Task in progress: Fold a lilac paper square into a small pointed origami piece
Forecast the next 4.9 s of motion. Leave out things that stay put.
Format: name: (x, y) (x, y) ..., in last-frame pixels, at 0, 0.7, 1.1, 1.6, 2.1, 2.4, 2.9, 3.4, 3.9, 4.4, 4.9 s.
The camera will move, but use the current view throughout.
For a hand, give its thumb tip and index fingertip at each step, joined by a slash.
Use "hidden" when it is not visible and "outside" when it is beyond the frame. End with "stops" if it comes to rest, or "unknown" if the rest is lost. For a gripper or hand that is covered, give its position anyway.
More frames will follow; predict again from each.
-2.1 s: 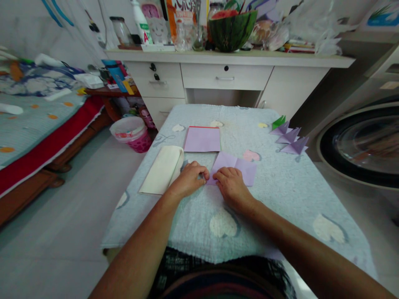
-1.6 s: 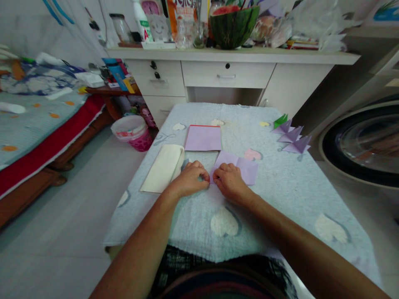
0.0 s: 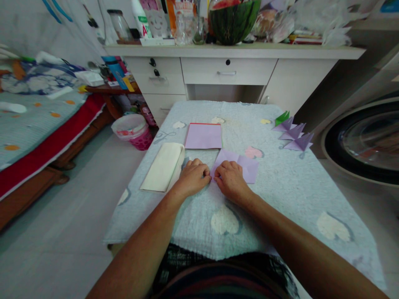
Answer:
left hand: (209, 177)/(208, 178) (206, 176)/(208, 176) (211, 176)/(208, 176) (209, 178)/(209, 176) (204, 179)/(208, 177) (202, 175)/(208, 177) (207, 176)/(208, 176) (208, 176)/(208, 177) (209, 179)/(209, 176) (206, 180)/(208, 177) (198, 177)/(207, 175)

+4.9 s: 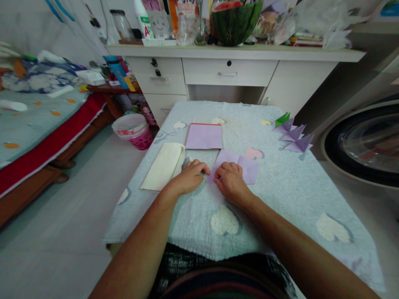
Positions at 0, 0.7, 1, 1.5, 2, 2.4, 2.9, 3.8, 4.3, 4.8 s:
left hand: (199, 177)/(208, 176) (209, 179)/(209, 177) (209, 180)/(209, 178) (209, 180)/(209, 178) (207, 180)/(210, 178) (213, 181)/(216, 185) (213, 196)/(221, 186) (213, 196)/(223, 186) stops
right hand: (216, 178)/(216, 179) (216, 178)/(215, 175) (216, 179)/(217, 161) (223, 179)/(224, 157) (231, 179)/(233, 164) (235, 176)/(236, 175) (235, 174)/(236, 174) (246, 172)/(246, 174) stops

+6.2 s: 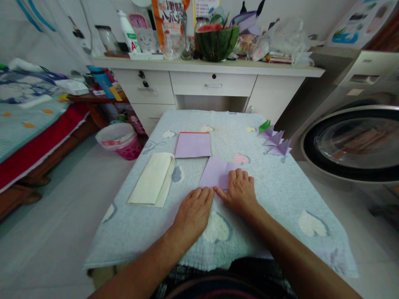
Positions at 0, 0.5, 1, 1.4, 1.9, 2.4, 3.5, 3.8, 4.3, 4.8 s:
left hand: (205, 203)/(213, 192) (200, 205)/(206, 196) (196, 206)/(205, 193) (197, 206)/(206, 194) (195, 207)/(200, 195) (196, 206)/(201, 191) (195, 205)/(197, 193) (196, 205)/(196, 195) (221, 192)/(224, 172) (223, 187)/(230, 186)
right hand: (216, 185)/(230, 180) (231, 186)/(239, 179) (244, 185)/(249, 174) (233, 189)/(228, 182) (212, 209)/(210, 190) (212, 209)/(209, 190) (229, 214)/(223, 192) (247, 200)/(243, 194) (235, 184)/(234, 183) (244, 190)/(239, 182)

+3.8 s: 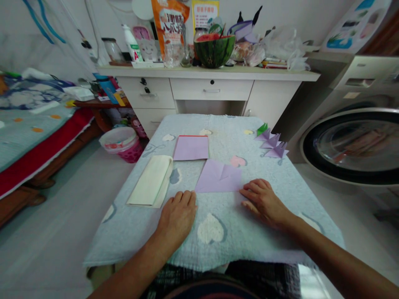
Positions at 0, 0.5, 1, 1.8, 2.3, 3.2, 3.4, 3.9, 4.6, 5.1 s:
lilac paper square with creases: (219, 177) (223, 176) (225, 177) (228, 181) (227, 180) (221, 179) stops
left hand: (193, 206)/(194, 196) (218, 194)/(221, 174) (220, 189)/(226, 188) (211, 193)/(218, 193) (208, 198)/(208, 201) (204, 197)/(205, 195) (201, 195)/(203, 195) (202, 193)/(203, 194) stops
right hand: (242, 202)/(239, 196) (231, 186)/(231, 184) (239, 191)/(234, 184) (240, 208)/(229, 190) (245, 199)/(230, 195) (232, 191)/(231, 191) (233, 188)/(234, 193) (233, 189)/(237, 192) (235, 186)/(238, 190) (235, 185)/(238, 189)

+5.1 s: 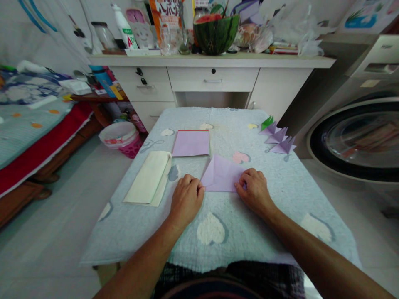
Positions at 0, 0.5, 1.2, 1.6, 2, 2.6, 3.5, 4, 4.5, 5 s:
left hand: (202, 188)/(201, 190) (202, 188)/(201, 191) (202, 188)/(201, 191) (202, 187)/(200, 190) (197, 186)/(198, 188) (199, 189)/(199, 190) (191, 188)/(198, 187) (202, 188)/(198, 186) (199, 188)/(197, 186) (198, 188)/(198, 187)
right hand: (238, 182)/(241, 187) (238, 182)/(240, 186) (233, 187)/(226, 190) (216, 187)/(224, 184) (213, 186)/(223, 181) (215, 185)/(224, 182) (208, 189)/(212, 186) (209, 187)/(212, 186) (214, 187)/(214, 173) (229, 187)/(227, 171)

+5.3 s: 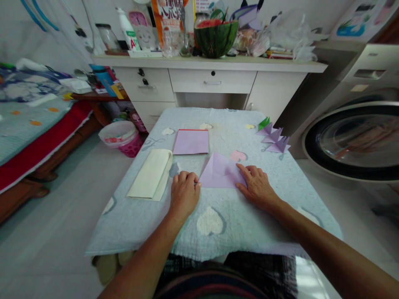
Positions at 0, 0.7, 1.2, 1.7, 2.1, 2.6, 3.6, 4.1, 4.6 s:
lilac paper square with creases: (221, 173) (220, 172) (223, 174) (224, 172) (230, 163) (222, 175) (221, 176) stops
left hand: (197, 184)/(197, 184) (200, 186)/(201, 179) (215, 188)/(220, 173) (215, 188)/(222, 186) (208, 186)/(216, 186) (208, 195)/(213, 193) (202, 190)/(206, 189) (201, 189)/(203, 191) (200, 188)/(200, 188)
right hand: (238, 183)/(237, 166) (234, 178)/(236, 177) (233, 180)/(234, 179) (231, 198)/(231, 166) (247, 179)/(239, 172) (233, 193)/(225, 193) (230, 199)/(231, 203) (230, 189)/(230, 191) (230, 185)/(234, 189)

